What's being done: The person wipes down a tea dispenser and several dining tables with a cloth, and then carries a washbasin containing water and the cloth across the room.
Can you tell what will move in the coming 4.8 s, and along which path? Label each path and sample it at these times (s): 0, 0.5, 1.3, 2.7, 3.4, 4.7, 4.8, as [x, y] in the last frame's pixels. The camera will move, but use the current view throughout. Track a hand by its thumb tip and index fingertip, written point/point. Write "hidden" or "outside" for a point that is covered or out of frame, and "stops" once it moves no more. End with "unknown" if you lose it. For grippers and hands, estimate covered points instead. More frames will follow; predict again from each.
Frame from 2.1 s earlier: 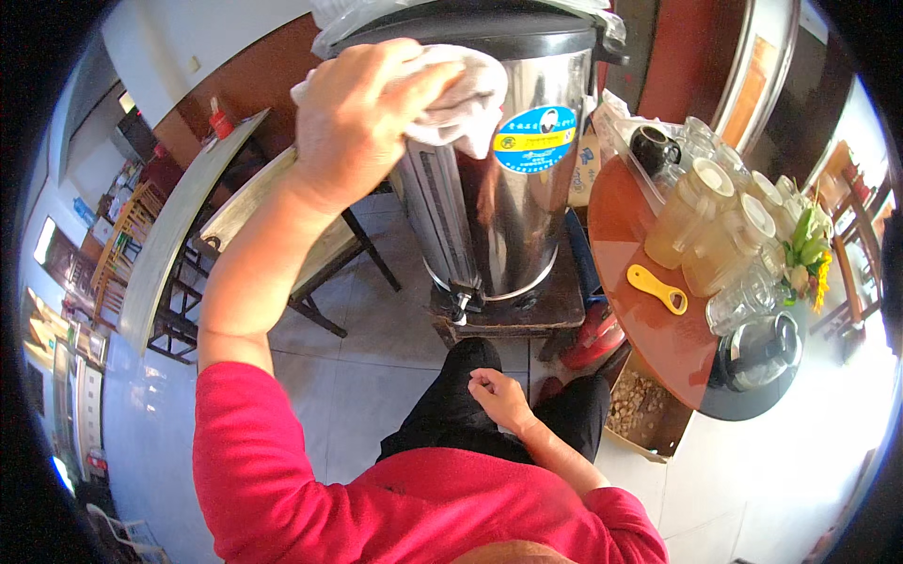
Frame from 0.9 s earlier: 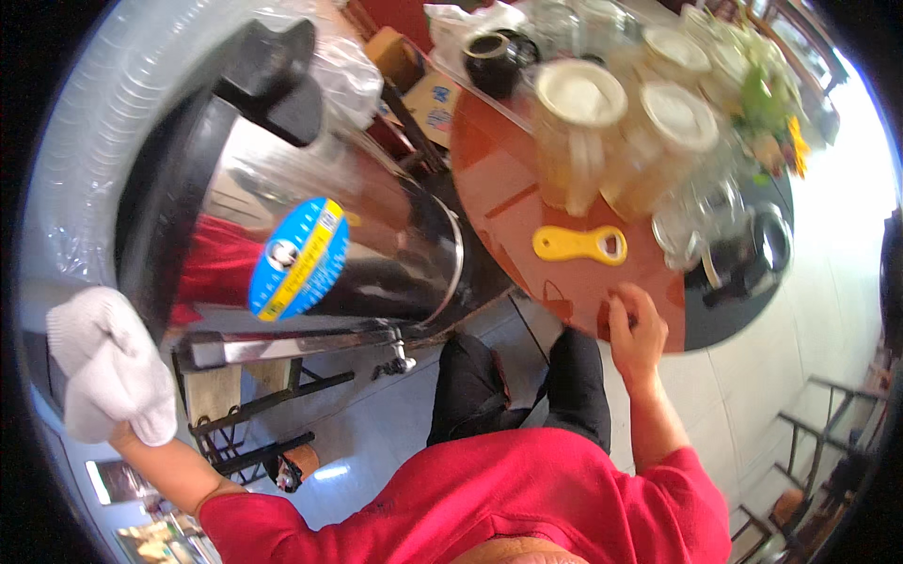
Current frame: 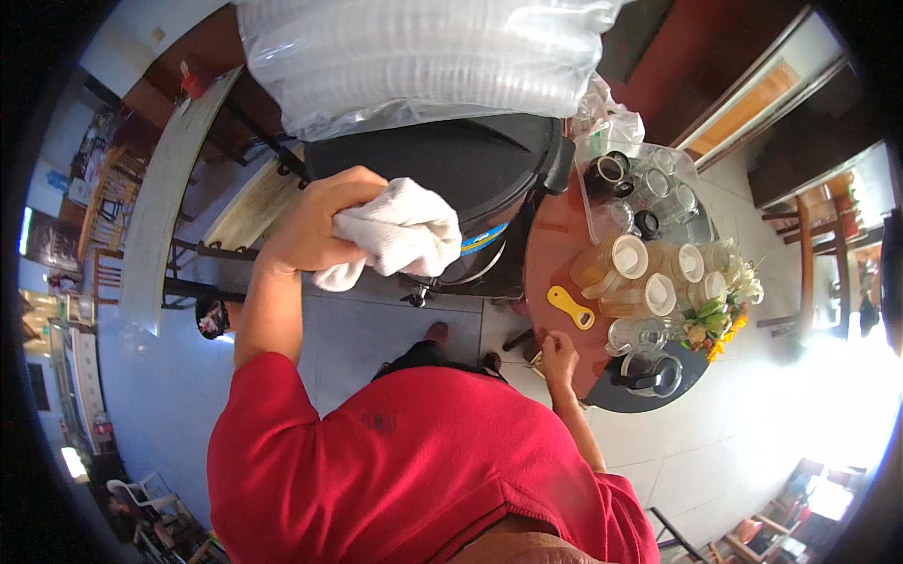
white cloth: [399, 230] [521, 186] [492, 181] [353, 141] [338, 121] [372, 164] [394, 162]
left hand: [367, 250]/[390, 201] [506, 203]/[531, 158] [463, 172]/[481, 163] [333, 158]/[330, 129] [315, 155]/[308, 112] [327, 110]/[329, 107] [327, 110]/[328, 107]
right hand: [549, 337]/[550, 333] [513, 320]/[513, 311] [456, 307]/[455, 297] [430, 314]/[428, 301] [398, 286]/[406, 261] [393, 202]/[382, 168] [413, 201]/[403, 168]

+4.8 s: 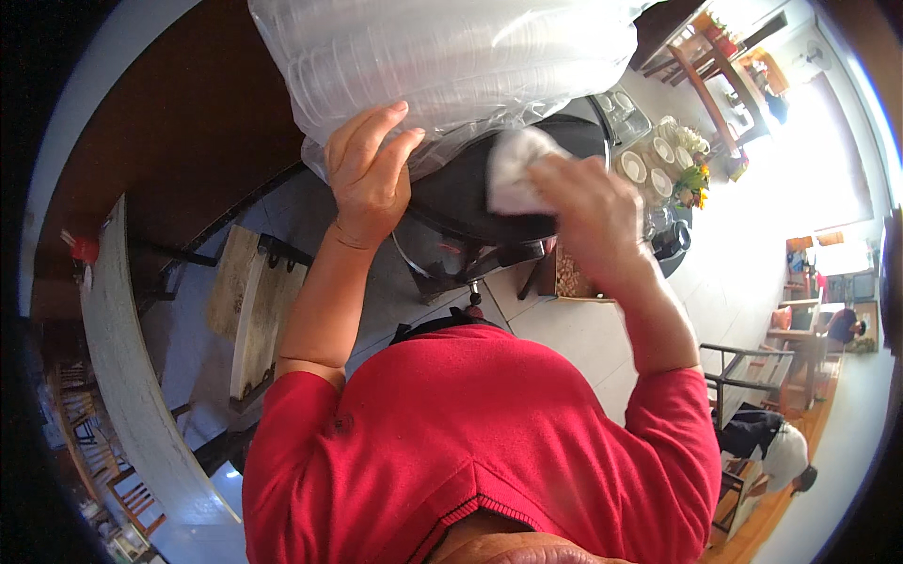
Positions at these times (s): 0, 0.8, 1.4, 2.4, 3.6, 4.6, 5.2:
white cloth: [522, 169] [522, 191] [551, 203] [558, 224] [529, 230] [520, 239] [508, 229]
left hand: [398, 140]/[415, 134] [395, 135]/[411, 131] [397, 139]/[403, 134] [515, 186]/[511, 155] [357, 203]/[370, 173] [382, 175]/[361, 150] [356, 148]/[342, 153]
right hand: [567, 197]/[543, 172] [551, 222]/[530, 200] [561, 232]/[556, 212] [559, 259]/[565, 240] [532, 281]/[527, 256] [544, 268]/[528, 253] [527, 265]/[523, 255]

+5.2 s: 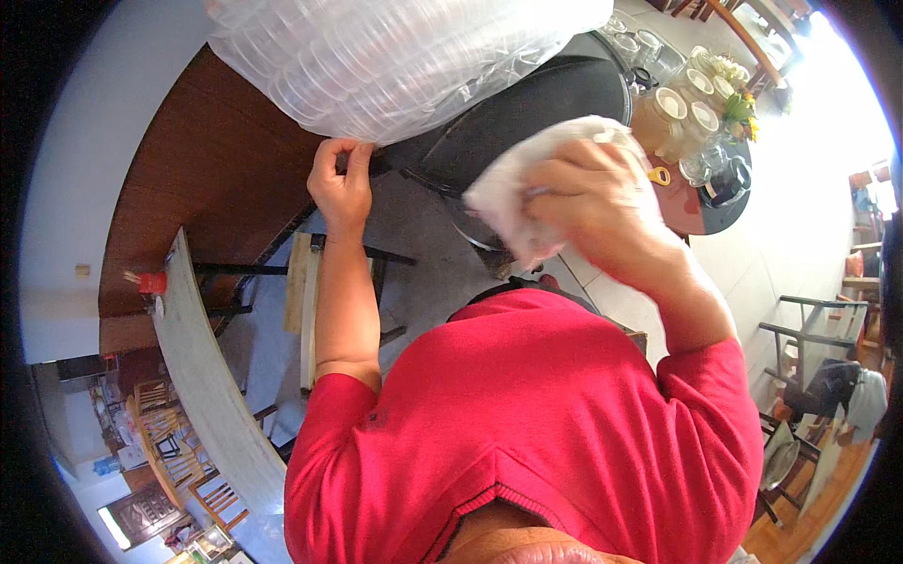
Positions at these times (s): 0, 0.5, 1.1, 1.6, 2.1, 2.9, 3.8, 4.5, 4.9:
white cloth: [529, 186] [573, 184] [563, 229] [599, 178] [586, 200] [545, 219] [508, 249] [517, 241] [525, 236]
left hand: [367, 138]/[356, 147] [483, 170]/[478, 154] [543, 170]/[526, 129] [541, 169]/[510, 129] [523, 152]/[514, 122] [568, 176]/[559, 143] [520, 133]/[539, 118] [522, 152]/[525, 120] [491, 280]/[484, 239]
right hand: [557, 222]/[549, 212] [598, 215]/[595, 197] [576, 241]/[571, 226] [604, 210]/[610, 182] [594, 237]/[596, 208] [515, 249]/[519, 247] [517, 274]/[517, 253] [523, 265]/[531, 242] [510, 266]/[530, 239]

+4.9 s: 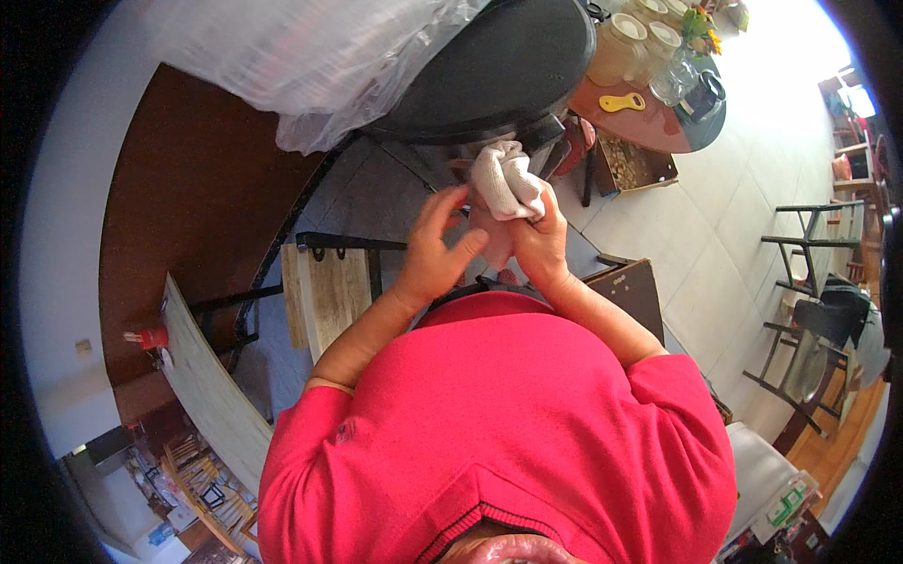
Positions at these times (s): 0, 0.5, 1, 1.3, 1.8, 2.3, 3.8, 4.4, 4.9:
white cloth: [505, 180] [411, 192] [416, 175] [454, 204] [433, 192] [472, 204] [463, 246] [356, 288] [308, 264]
left hand: [482, 231]/[464, 192] [415, 194]/[408, 174] [399, 161]/[398, 155] [440, 187]/[435, 180] [423, 180]/[411, 160] [464, 193]/[464, 184] [472, 317]/[450, 272] [362, 344]/[350, 331] [349, 351]/[324, 347]
right hand: [498, 215]/[511, 181] [450, 251]/[449, 205] [471, 247]/[475, 219] [463, 247]/[469, 220] [473, 242]/[480, 225] [507, 257]/[510, 242] [467, 269]/[466, 261] [350, 296]/[351, 270] [304, 271]/[310, 254]

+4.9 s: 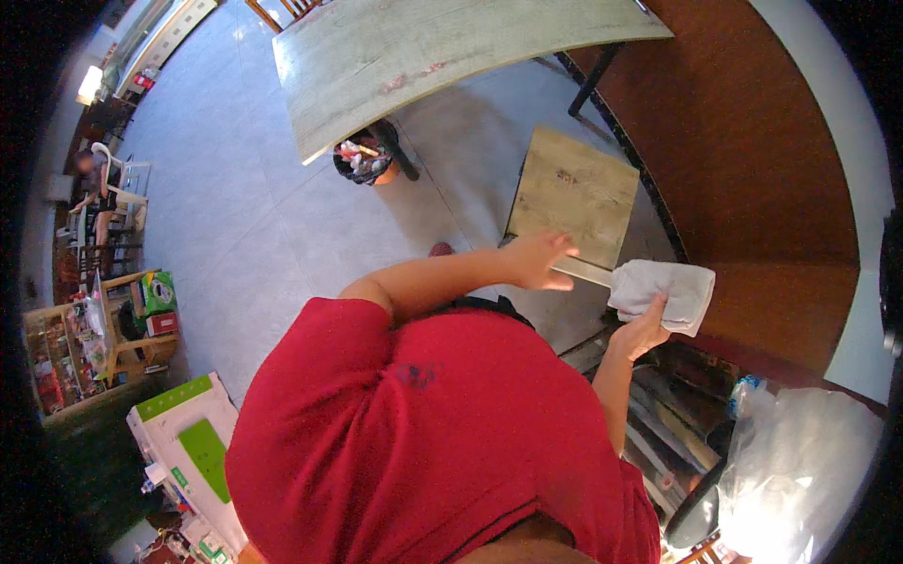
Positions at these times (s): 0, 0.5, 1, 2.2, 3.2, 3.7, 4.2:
white cloth: [662, 293] [664, 276] [688, 243] [695, 268] [534, 41] [498, 15] [487, 19]
light wooden chair with black frame: [571, 209] [567, 206] [556, 197] [627, 296] stops
left hand: [565, 283]/[575, 248] [558, 282]/[568, 258] [591, 320]/[611, 280] [404, 109]/[398, 88] [403, 112]/[396, 92] [381, 75]/[362, 78] [362, 84]/[343, 90]
right hand: [663, 295]/[664, 293] [666, 265]/[662, 273] [688, 236]/[685, 250] [687, 250]/[706, 260] [518, 33]/[513, 22] [510, 22]/[506, 5] [506, 26]/[499, 8]

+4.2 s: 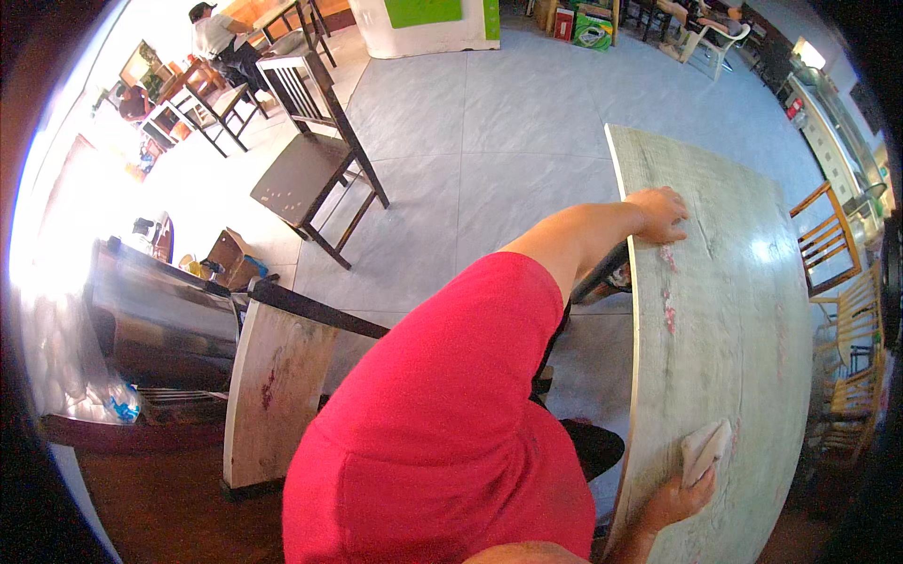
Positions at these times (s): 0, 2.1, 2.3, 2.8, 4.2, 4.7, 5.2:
white cloth: [705, 451] [698, 560] [702, 559] outside outside [688, 558] [749, 438]
red chopstick holder with chopsticks: outside outside outside outside [738, 433] [745, 404] [748, 392]
left hand: [682, 238]/[683, 219] [692, 305]/[708, 298] [689, 303]/[706, 296] [688, 303]/[701, 294] [717, 462]/[770, 385] [726, 435]/[771, 355] [741, 424]/[774, 356]
right hand: [684, 460]/[713, 463] [664, 562]/[678, 558] outside unknown

